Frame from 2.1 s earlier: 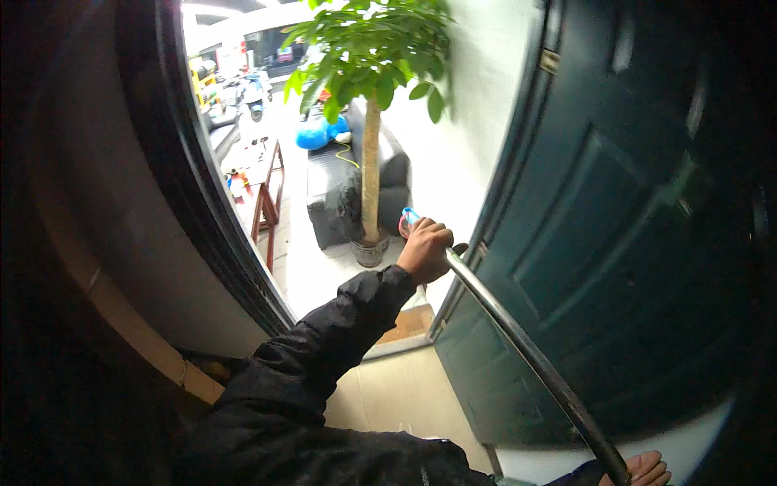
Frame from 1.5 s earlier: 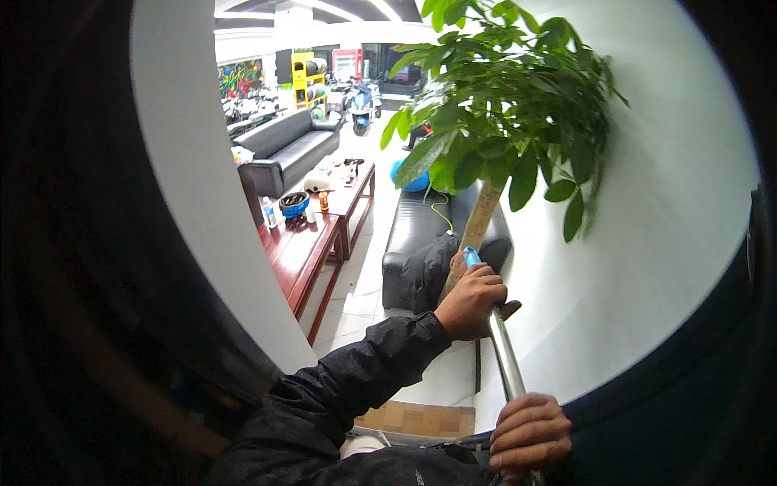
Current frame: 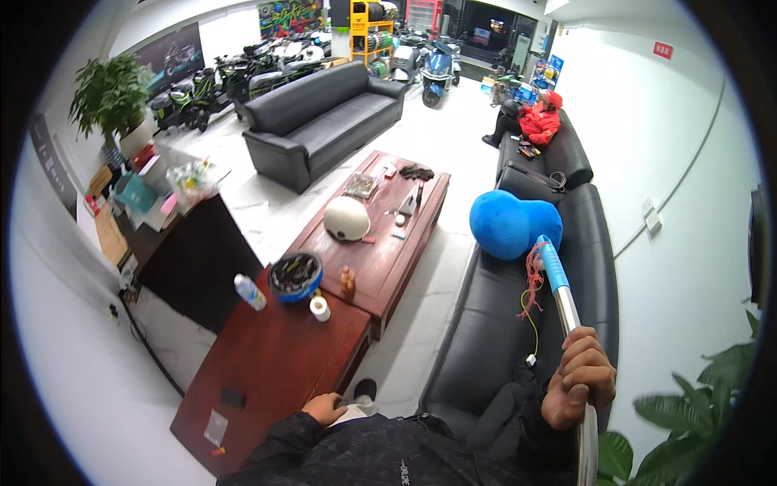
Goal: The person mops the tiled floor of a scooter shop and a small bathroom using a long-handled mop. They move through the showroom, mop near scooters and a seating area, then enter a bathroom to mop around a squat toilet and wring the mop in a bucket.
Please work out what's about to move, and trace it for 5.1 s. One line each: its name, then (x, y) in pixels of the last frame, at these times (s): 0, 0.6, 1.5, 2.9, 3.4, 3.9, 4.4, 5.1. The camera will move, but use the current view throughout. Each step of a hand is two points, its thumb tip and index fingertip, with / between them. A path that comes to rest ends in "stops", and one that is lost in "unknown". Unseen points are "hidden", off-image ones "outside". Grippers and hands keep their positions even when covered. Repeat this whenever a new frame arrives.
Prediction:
long-handled mop with blue fittings: (586, 431) (586, 182) (528, 91) (516, 65) (517, 62) (499, 53) (496, 49) (492, 38)
left hand: (347, 409)/(339, 399) (431, 268)/(426, 265) (447, 156)/(443, 159) (490, 108)/(493, 105) (472, 110)/(472, 112) (443, 101)/(441, 102) (457, 87)/(456, 89) (462, 78)/(461, 79)
right hand: (577, 387)/(572, 376) (579, 165)/(577, 176) (520, 85)/(520, 89) (511, 65)/(513, 67) (512, 63)/(514, 64) (495, 53)/(496, 54) (493, 50)/(494, 51) (489, 38)/(490, 39)

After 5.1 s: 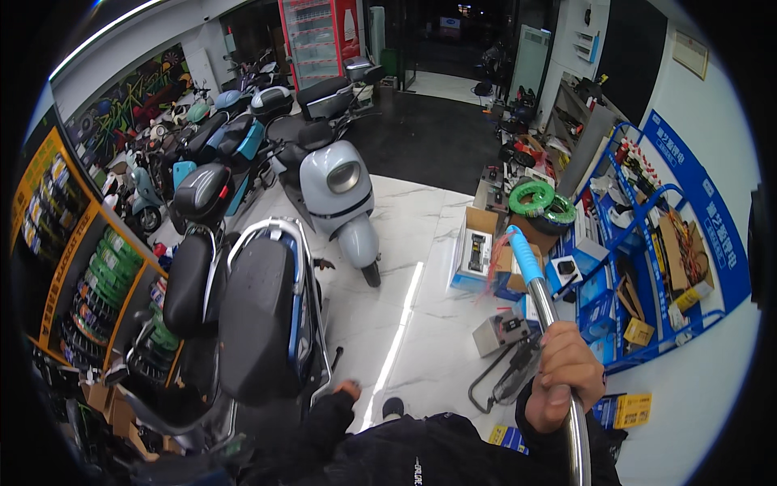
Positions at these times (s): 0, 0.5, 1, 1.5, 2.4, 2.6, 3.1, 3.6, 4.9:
long-handled mop with blue fittings: (577, 425) (540, 129) (469, 64) (464, 49) (458, 42) (456, 44) (444, 44) (442, 55) (459, 75)
left hand: (361, 389)/(359, 384) (360, 308)/(356, 309) (380, 244)/(378, 249) (391, 188)/(388, 190) (447, 47)/(449, 43) (443, 47)/(440, 45) (422, 41)/(420, 39) (435, 50)/(434, 50) (441, 62)/(440, 63)
right hand: (550, 394)/(550, 377) (529, 119)/(528, 129) (461, 63)/(463, 68) (457, 49)/(458, 51) (452, 37)/(451, 40) (448, 38)/(447, 41) (434, 42)/(429, 43) (437, 57)/(435, 57) (446, 71)/(442, 72)

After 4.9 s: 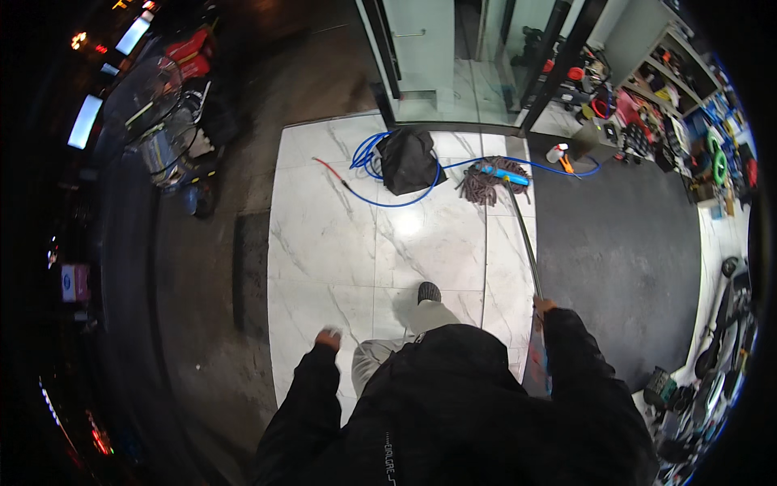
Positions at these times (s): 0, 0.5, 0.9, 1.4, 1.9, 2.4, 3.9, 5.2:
long-handled mop with blue fittings: (527, 243) (503, 345) (514, 321) (517, 230) (481, 363) (453, 396) (480, 326) (448, 351)
left hand: (342, 339)/(338, 338) (301, 328)/(301, 330) (324, 335)/(324, 335) (349, 281)/(349, 278) (368, 236)/(367, 236) (366, 225)/(363, 225) (423, 352)/(428, 350) (388, 365)/(393, 367)
right hand: (531, 298)/(531, 310) (502, 438)/(507, 449) (516, 417)/(523, 427) (508, 284)/(509, 295) (431, 452)/(425, 465) (389, 451)/(380, 465) (389, 389)/(391, 397) (338, 395)/(351, 403)

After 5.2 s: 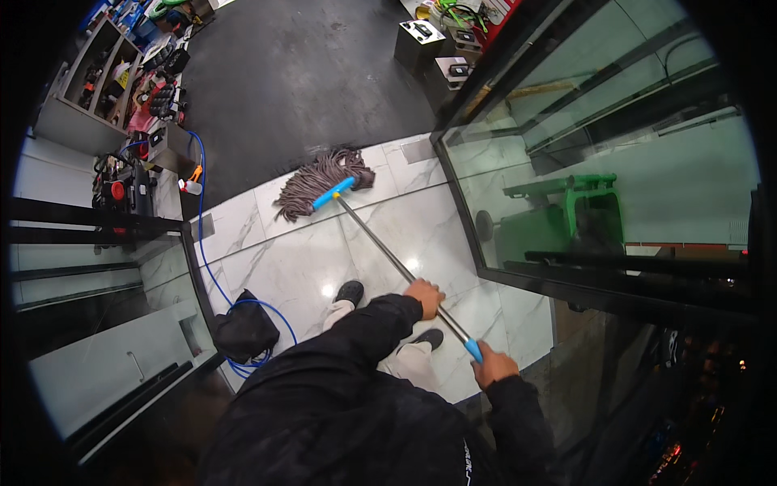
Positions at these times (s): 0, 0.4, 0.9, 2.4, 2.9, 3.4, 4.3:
long-handled mop with blue fittings: (388, 254) (495, 354) (423, 309) (497, 333) (320, 334) (429, 316) (407, 354)
left hand: (431, 306)/(431, 299) (527, 403)/(527, 398) (450, 347)/(448, 342) (552, 358)/(548, 356) (371, 325)/(368, 319) (502, 326)/(501, 324) (474, 355)/(474, 354)
right hand: (470, 359)/(477, 340) (564, 444)/(572, 429) (482, 400)/(486, 385) (594, 390)/(599, 379) (427, 368)/(428, 351) (555, 380)/(558, 360) (530, 402)/(529, 385)

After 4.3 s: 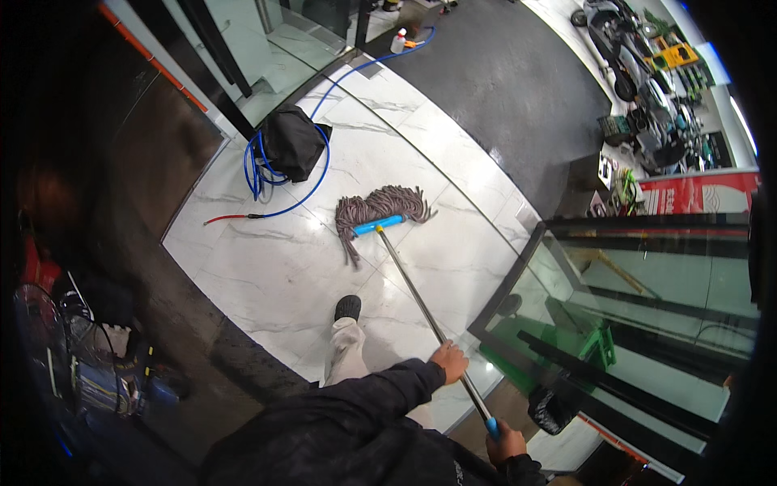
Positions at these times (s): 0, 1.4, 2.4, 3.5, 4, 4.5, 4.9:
long-handled mop with blue fittings: (422, 306) (360, 325) (329, 290) (398, 372) (304, 328) (369, 347) (296, 312)
left hand: (459, 364)/(456, 363) (391, 352)/(385, 340) (360, 324)/(359, 319) (447, 427)/(445, 423) (356, 358)/(354, 355) (436, 399)/(434, 397) (351, 349)/(348, 345)
right hand: (489, 434)/(497, 420) (423, 400)/(424, 379) (386, 388)/(390, 365) (477, 475)/(482, 455) (389, 423)/(388, 398) (463, 458)/(466, 435) (384, 413)/(379, 387)

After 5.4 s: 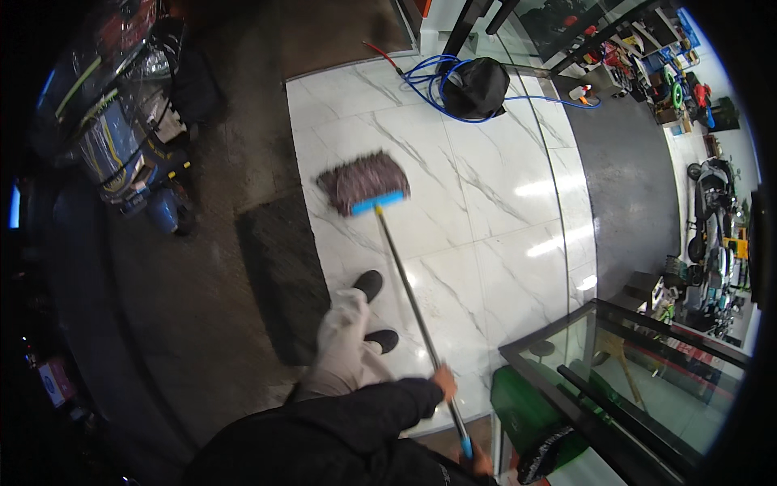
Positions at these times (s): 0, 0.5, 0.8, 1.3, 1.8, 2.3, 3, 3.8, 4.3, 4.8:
long-handled mop with blue fittings: (415, 310) (348, 235) (332, 229) (350, 281) (353, 282) (373, 417) (397, 342) (443, 403) (459, 381) (421, 437)
left hand: (447, 391)/(442, 388) (365, 305)/(362, 301) (355, 305)/(351, 303) (367, 364)/(364, 361) (369, 358)/(368, 352) (364, 482)/(366, 479) (391, 375)/(390, 368) (428, 417)/(427, 411) (438, 407)/(441, 404) (400, 477)/(401, 473)
right hand: (462, 456)/(471, 439) (384, 383)/(389, 377) (358, 381)/(368, 380) (361, 441)/(376, 445) (368, 427)/(379, 427) outside (390, 449)/(398, 449) (431, 483)/(436, 484) (451, 485)/outside outside

